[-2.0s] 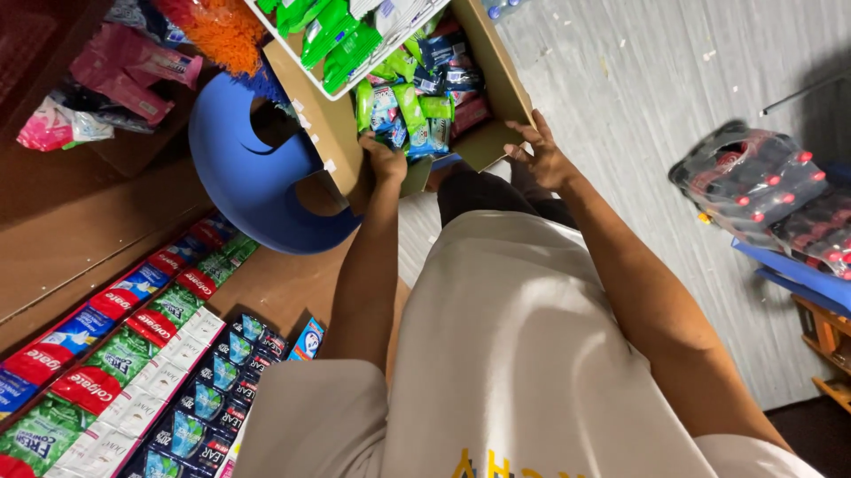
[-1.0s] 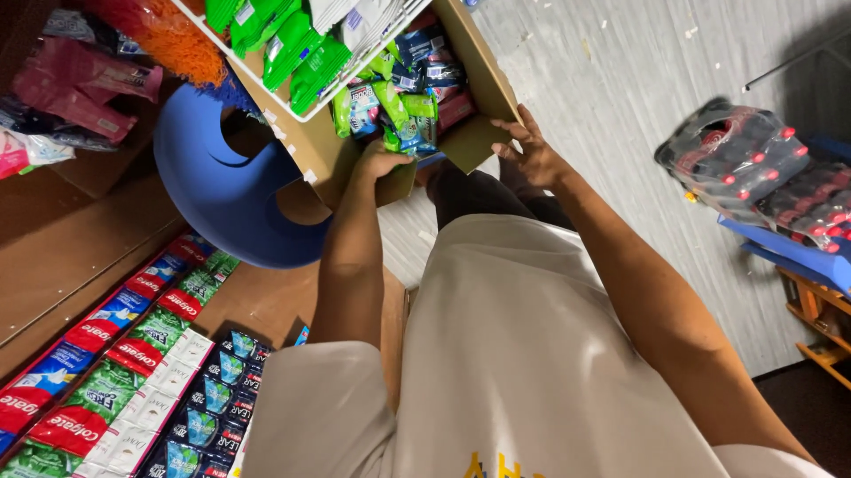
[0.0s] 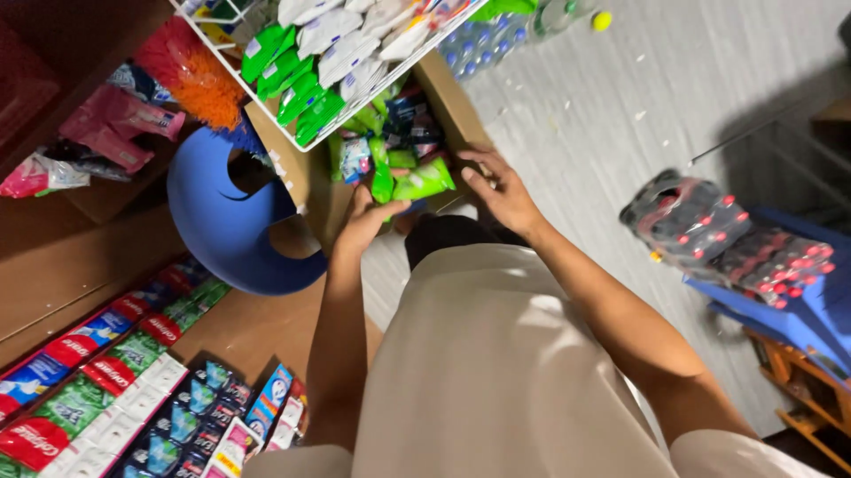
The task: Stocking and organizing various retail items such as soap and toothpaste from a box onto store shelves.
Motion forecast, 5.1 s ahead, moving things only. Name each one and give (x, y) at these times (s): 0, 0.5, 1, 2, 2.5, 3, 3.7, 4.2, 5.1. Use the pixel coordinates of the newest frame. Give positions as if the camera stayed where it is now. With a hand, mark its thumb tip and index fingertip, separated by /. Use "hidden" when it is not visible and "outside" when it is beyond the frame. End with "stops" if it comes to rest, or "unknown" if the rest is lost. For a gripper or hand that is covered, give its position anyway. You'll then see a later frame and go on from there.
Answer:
green soap packet: (424, 181) (536, 191) (651, 79) outside outside outside stops
green soap packet: (380, 174) (477, 185) (497, 186) (493, 199) (492, 179) (553, 161) outside outside outside
left hand: (405, 205)/(406, 174) (524, 216)/(516, 167) (534, 189)/(538, 172) (503, 198)/(499, 175) (505, 171)/(506, 162) (582, 170)/(561, 147) (528, 195)/(517, 180) (522, 195)/(509, 182) (354, 227)/(339, 207)
right hand: (467, 175)/(463, 154) (556, 215)/(521, 174) (671, 97)/(671, 51) outside outside (613, 156)/(601, 158) outside outside (475, 181)/(462, 163)

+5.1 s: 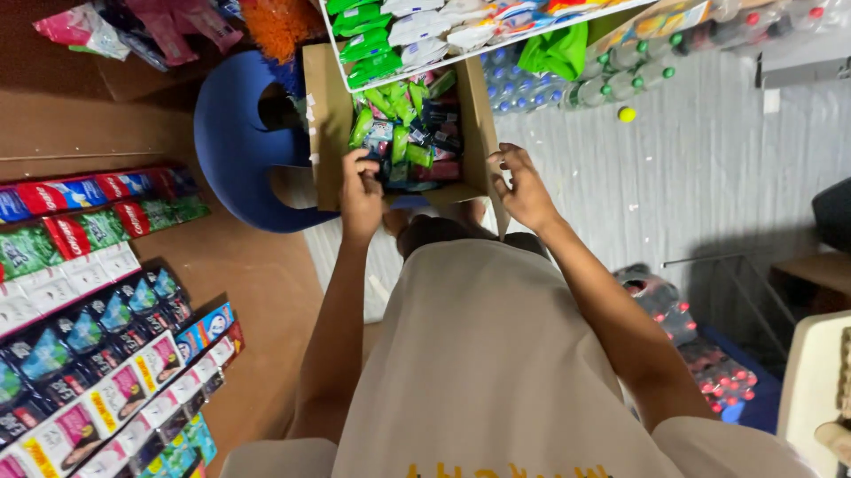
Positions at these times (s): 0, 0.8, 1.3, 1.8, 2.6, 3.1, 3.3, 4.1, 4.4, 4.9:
green soap packet: (360, 127) (378, 120) (446, 162) (569, 165) outside outside outside hidden hidden hidden
left hand: (369, 177)/(364, 151) (391, 149)/(389, 127) (437, 178)/(438, 164) (542, 167)/(547, 169) outside outside outside (461, 172)/(461, 179) (403, 167)/(401, 154) (406, 164)/(402, 142)
right hand: (496, 180)/(491, 159) (473, 203)/(473, 192) (491, 165)/(486, 153) (639, 151)/(606, 135) (763, 143)/(738, 134) (739, 161)/(720, 150) (727, 162)/(708, 152) (496, 182)/(492, 192) (483, 187)/(471, 172) (486, 204)/(477, 190)

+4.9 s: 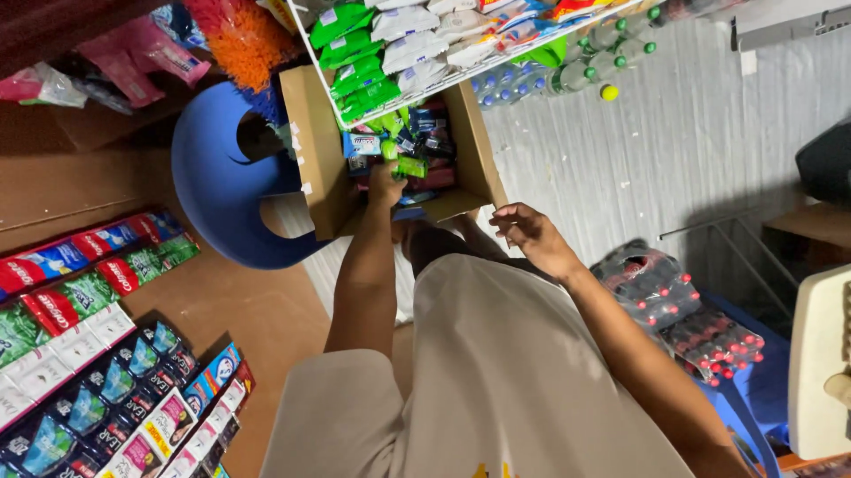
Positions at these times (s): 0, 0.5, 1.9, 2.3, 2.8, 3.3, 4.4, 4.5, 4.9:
green soap packet: (390, 150) (435, 183) (665, 226) (779, 152) outside outside hidden hidden hidden
left hand: (405, 183)/(397, 161) (437, 200)/(430, 188) (610, 216)/(625, 203) (747, 167)/(742, 136) outside outside (665, 178)/(633, 173) (566, 191)/(537, 197) (392, 202)/(381, 186)
right hand: (509, 230)/(497, 216) (511, 194)/(498, 189) (719, 197)/(691, 198) (790, 180)/(769, 167) (755, 198)/(743, 183) (738, 207)/(728, 190) (596, 213)/(581, 202) (561, 209)/(548, 199) (483, 206)/(476, 189)

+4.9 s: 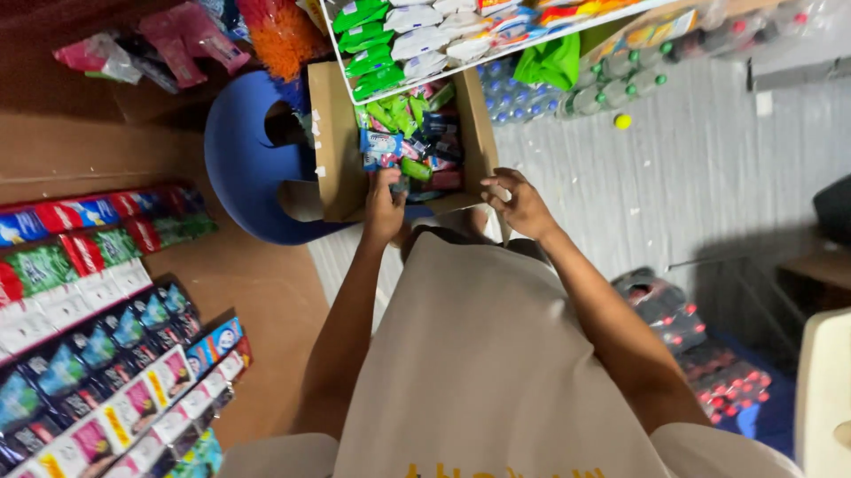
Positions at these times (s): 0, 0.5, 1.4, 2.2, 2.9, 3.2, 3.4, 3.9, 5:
green soap packet: (415, 170) (415, 170) (476, 171) (583, 209) (595, 207) (591, 202) (580, 199) (572, 199) (621, 212)
left hand: (404, 188)/(396, 172) (451, 180)/(440, 155) (468, 189)/(454, 171) (539, 216)/(547, 214) (528, 193)/(538, 204) (535, 198)/(540, 207) (518, 190)/(528, 202) (516, 200)/(527, 207) (573, 222)/(575, 221)
right hand: (489, 199)/(484, 182) (487, 213)/(493, 186) (532, 176)/(521, 166) (637, 191)/(611, 183) (667, 177)/(626, 180) (639, 190)/(618, 183) (639, 189)/(619, 187) (625, 192)/(606, 181) (684, 178)/(655, 185)

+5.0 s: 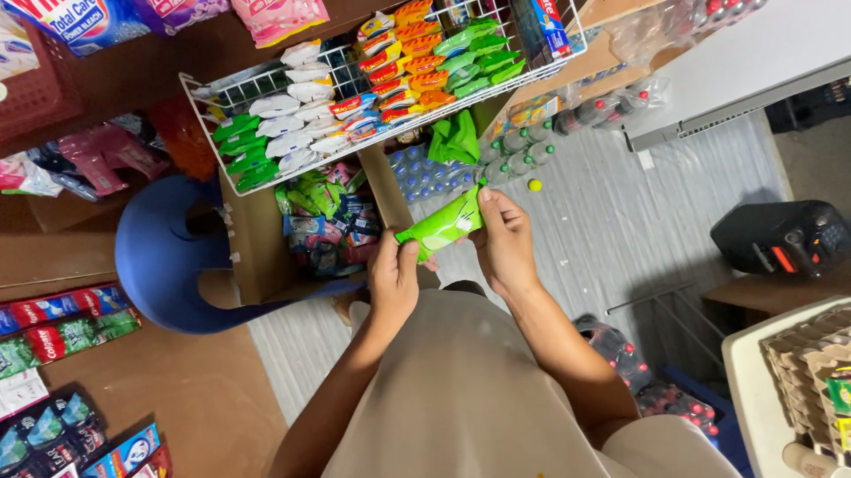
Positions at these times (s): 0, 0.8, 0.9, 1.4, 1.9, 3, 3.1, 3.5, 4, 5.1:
green soap packet: (441, 226) (497, 45) outside (462, 7) (465, 23) hidden hidden hidden hidden hidden
pink soap packet: hidden hidden hidden hidden hidden (365, 240) (365, 240) (365, 240) (365, 240) (344, 204)
left hand: (414, 241)/(419, 241) (387, 227)/(379, 220) (386, 228)/(379, 222) (371, 232)/(365, 227) (375, 231)/(370, 224) (314, 231)/(318, 230) (284, 238)/(292, 240) (257, 241)/(244, 229) (342, 227)/(338, 218) (335, 209)/(338, 196)
right hand: (485, 193)/(468, 202) (516, 69)/(526, 39) outside (489, 7)/outside (478, 14)/(451, 20) (469, 11)/outside (449, 43)/(443, 16) (388, 230)/(385, 221) (371, 246)/(374, 235) (377, 222)/(379, 220)

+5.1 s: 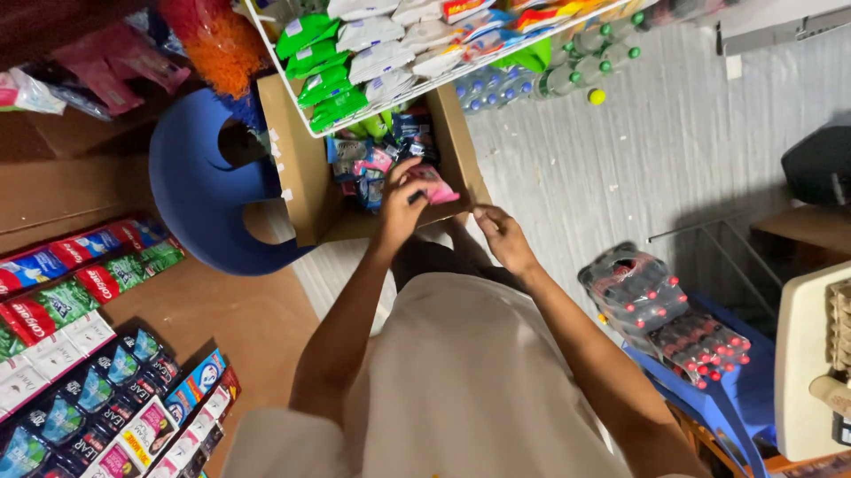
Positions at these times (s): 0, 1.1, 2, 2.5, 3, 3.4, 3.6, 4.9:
pink soap packet: (431, 185) (585, 210) hidden hidden hidden hidden hidden hidden
left hand: (427, 196)/(434, 185) (604, 236)/(600, 212) (787, 4)/outside (790, 69)/(748, 64) (403, 201)/(399, 186) (404, 187)/(399, 178) (399, 176)/(387, 170) (424, 209)/(425, 199)
right hand: (477, 215)/(473, 207) (617, 233)/(608, 218) (697, 227)/(688, 199) (633, 212)/(620, 194) (476, 213)/(467, 194) (465, 225)/(460, 200) (464, 227)/(461, 203) (501, 230)/(497, 209)

